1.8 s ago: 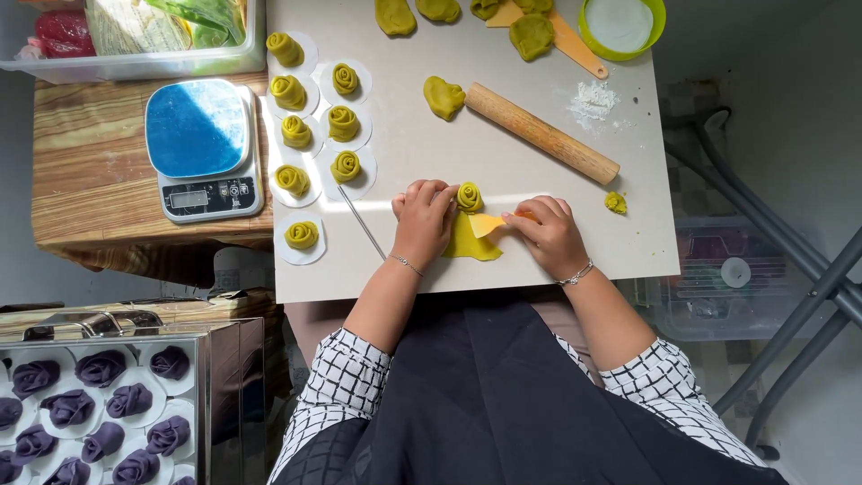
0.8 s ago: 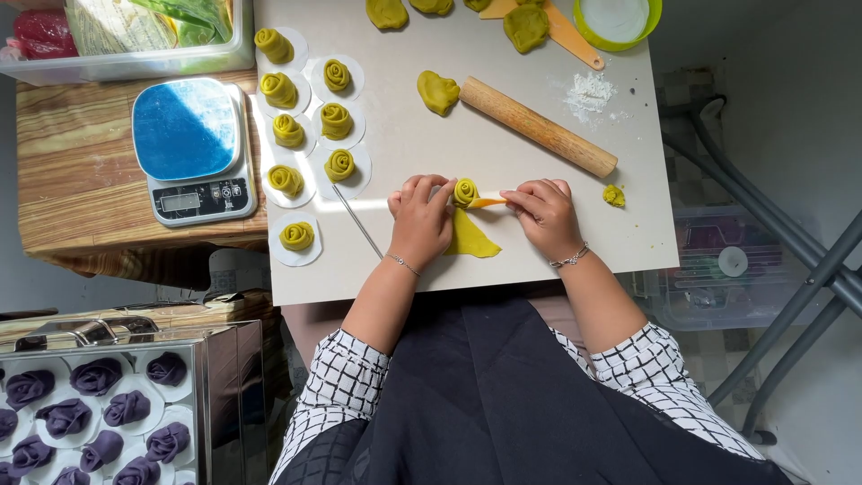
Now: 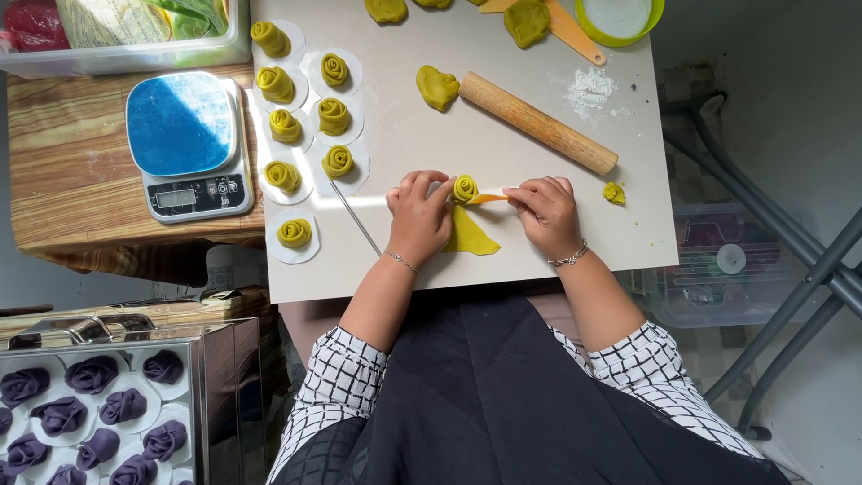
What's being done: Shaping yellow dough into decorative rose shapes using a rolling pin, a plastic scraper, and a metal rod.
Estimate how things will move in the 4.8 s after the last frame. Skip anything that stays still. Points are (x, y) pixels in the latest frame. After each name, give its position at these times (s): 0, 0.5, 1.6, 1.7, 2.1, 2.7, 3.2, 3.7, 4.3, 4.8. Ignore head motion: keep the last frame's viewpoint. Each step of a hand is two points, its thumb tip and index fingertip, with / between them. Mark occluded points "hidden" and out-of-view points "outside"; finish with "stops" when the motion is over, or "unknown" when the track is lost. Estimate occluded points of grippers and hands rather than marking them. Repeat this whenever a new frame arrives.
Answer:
orange plastic scraper: (508, 198) (503, 199) (506, 200) (508, 199) (508, 198) (510, 200) (508, 203) (501, 206) (507, 211) (490, 208)
right hand: (508, 196)/(507, 196) (504, 199)/(501, 197) (507, 200)/(506, 198) (508, 198)/(508, 198) (506, 198)/(507, 197) (510, 195)/(513, 200) (509, 195)/(510, 202) (505, 204)/(502, 208) (511, 207)/(509, 212) (499, 204)/(491, 210)

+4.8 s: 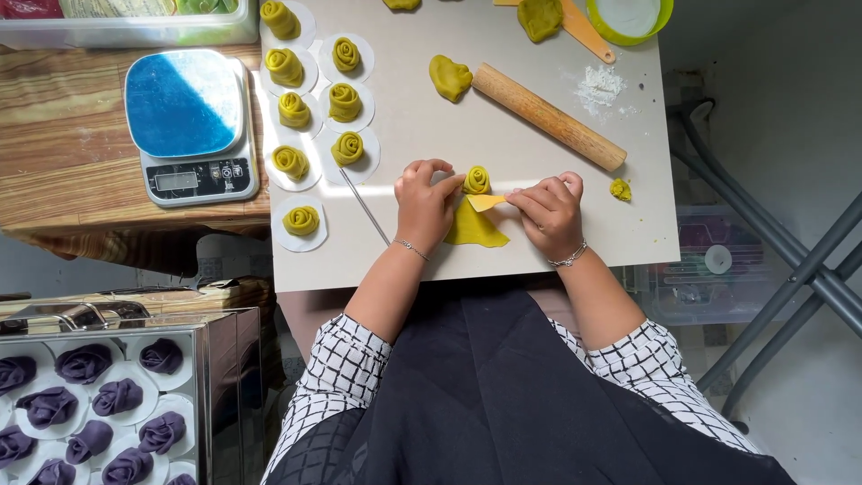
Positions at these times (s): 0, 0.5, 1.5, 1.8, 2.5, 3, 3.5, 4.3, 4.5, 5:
orange plastic scraper: (506, 199) (523, 199) (510, 203) (520, 201) (515, 201) (547, 207) (542, 209) (508, 213) (529, 201) (566, 194)
right hand: (516, 195)/(508, 201) (531, 192)/(525, 201) (518, 200)/(512, 205) (530, 198)/(524, 203) (523, 199)/(516, 203) (556, 209)/(545, 206) (547, 210)/(542, 212) (518, 214)/(510, 215) (536, 204)/(528, 201) (556, 215)/(557, 195)

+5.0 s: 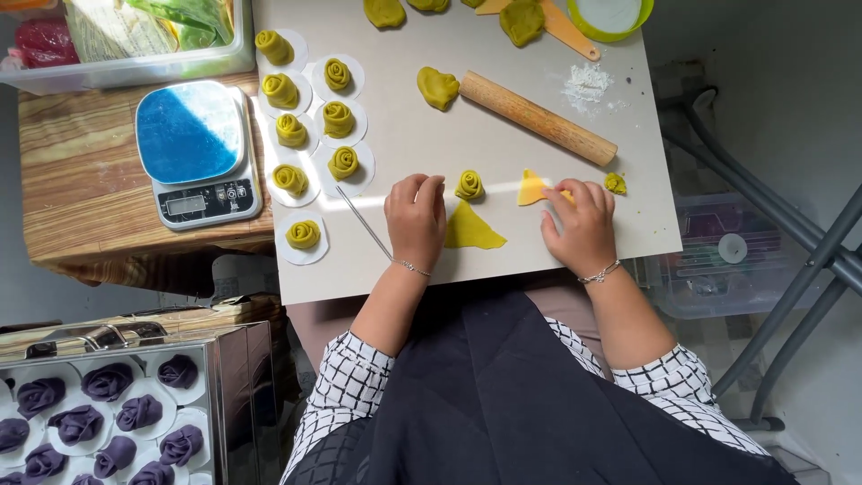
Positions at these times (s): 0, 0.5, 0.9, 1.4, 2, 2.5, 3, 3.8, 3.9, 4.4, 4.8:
thin metal rod: (365, 224) (365, 224) (365, 224) (365, 224) (362, 230) (379, 235) (394, 250) (461, 222) (464, 219) (467, 217) (469, 209)
left hand: (439, 190)/(439, 183) (458, 241)/(444, 230) (461, 244)/(444, 230) (481, 249)/(461, 219) (443, 264)/(421, 240) (399, 293)/(402, 282) (367, 300)/(373, 276) (442, 227)/(452, 217) (454, 241)/(457, 221) (471, 244)/(457, 210) (477, 236)/(459, 200)
right hand: (547, 214)/(546, 194) (485, 248)/(498, 231) (489, 247)/(500, 230) (555, 210)/(566, 189) (544, 213)/(545, 201) (547, 211)/(545, 202) (537, 220)/(533, 211) (514, 235)/(506, 231) (514, 236)/(504, 231) (519, 231)/(508, 228) (525, 226)/(508, 218)

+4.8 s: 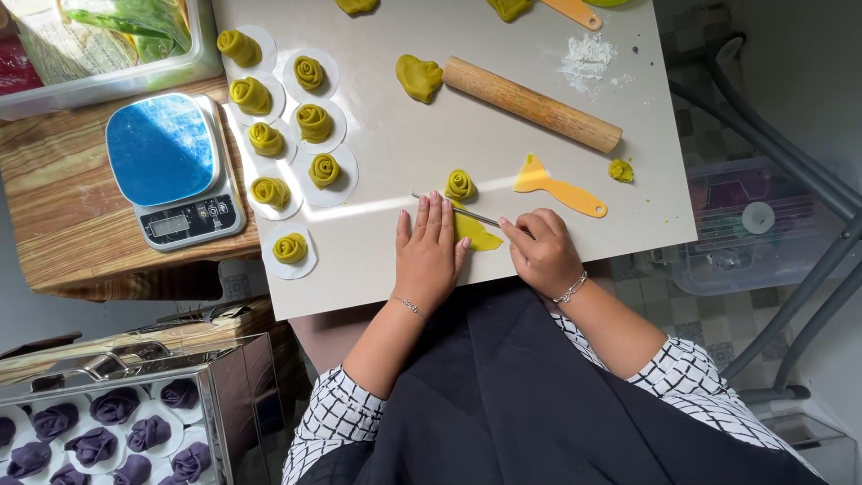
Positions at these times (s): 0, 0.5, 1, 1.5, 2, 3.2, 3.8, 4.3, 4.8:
orange plastic scraper: (560, 189) (560, 189) (560, 189) (560, 189) (560, 189) (561, 193) (612, 195) (540, 269) (507, 260)
thin metal rod: (461, 210) (462, 208) (467, 207) (463, 219) (462, 208) (502, 168) stops
left hand: (469, 241)/(448, 203) (481, 237)/(449, 199) (485, 236)/(447, 199) (470, 248)/(457, 220) (479, 242)/(449, 205) (442, 263)/(426, 239) (435, 268)/(425, 247) (444, 269)/(441, 251) (459, 274)/(454, 252)
right hand: (519, 229)/(500, 223) (524, 224)/(504, 216) (523, 212)/(516, 208) (522, 226)/(508, 226) (523, 211)/(506, 205) (568, 204)/(579, 191) (645, 217)/(647, 213) (566, 284)/(563, 270) (525, 274)/(522, 262)

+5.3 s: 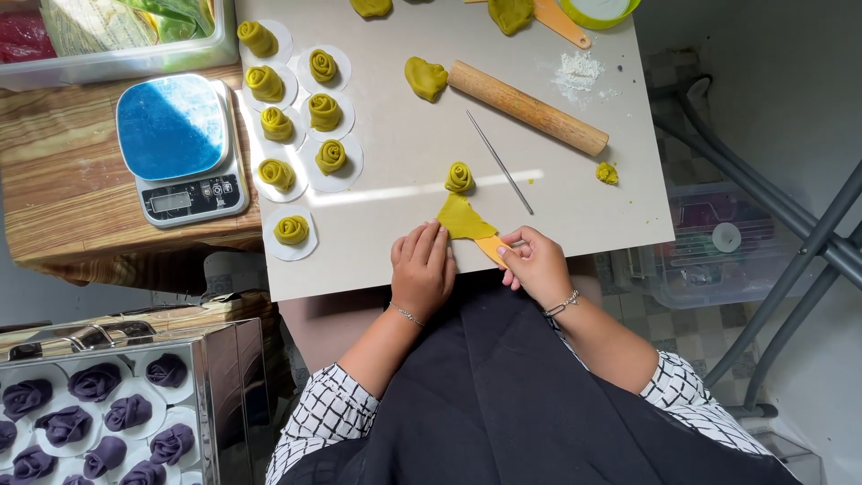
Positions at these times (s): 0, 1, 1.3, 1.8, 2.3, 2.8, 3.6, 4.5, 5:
orange plastic scraper: (492, 247) (496, 250) (534, 246) (575, 193) stops
flat triangular yellow dough sheet: (462, 220) (468, 220) (469, 221) (470, 219) (473, 208) (468, 214) (467, 212) (471, 235) (469, 227)
left hand: (446, 250)/(447, 228) (455, 237)/(451, 218) (446, 235)/(450, 221) (448, 228)/(455, 218) (463, 214)/(466, 208) (459, 225)/(463, 220) (454, 227)/(461, 219) (452, 244)/(462, 236) (453, 241)/(461, 229)
right hand: (504, 252)/(503, 242) (512, 258)/(511, 248) (566, 257)/(560, 247) (529, 231)/(553, 205) (501, 210)/(486, 204) (494, 218)/(480, 218) (485, 212)/(480, 205) (489, 249)/(476, 229) (479, 247)/(477, 226)

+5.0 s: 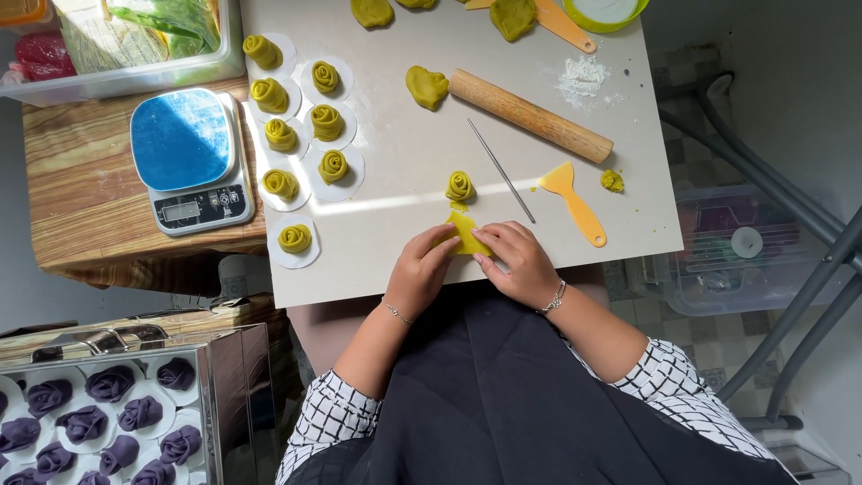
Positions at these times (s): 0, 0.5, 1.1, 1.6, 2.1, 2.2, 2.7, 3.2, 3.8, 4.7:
thin metal rod: (501, 170) (501, 170) (501, 170) (501, 170) (506, 164) (510, 165) (453, 219) (455, 213) (456, 207) (459, 202)
left hand: (451, 249)/(458, 238) (452, 239)/(456, 230) (456, 236)/(458, 228) (470, 248)/(460, 226) (481, 277)/(462, 234) (478, 277)/(461, 235) (464, 261)/(449, 226) (473, 252)/(448, 215) (476, 244)/(447, 207) (480, 240)/(449, 199)
right hand: (476, 256)/(474, 235) (485, 228)/(473, 222) (489, 224)/(475, 217) (512, 214)/(500, 202) (532, 193)/(532, 193) (540, 194)/(539, 194) (503, 221)/(493, 221) (501, 220)/(491, 218) (506, 217)/(493, 214) (515, 217)/(494, 204)

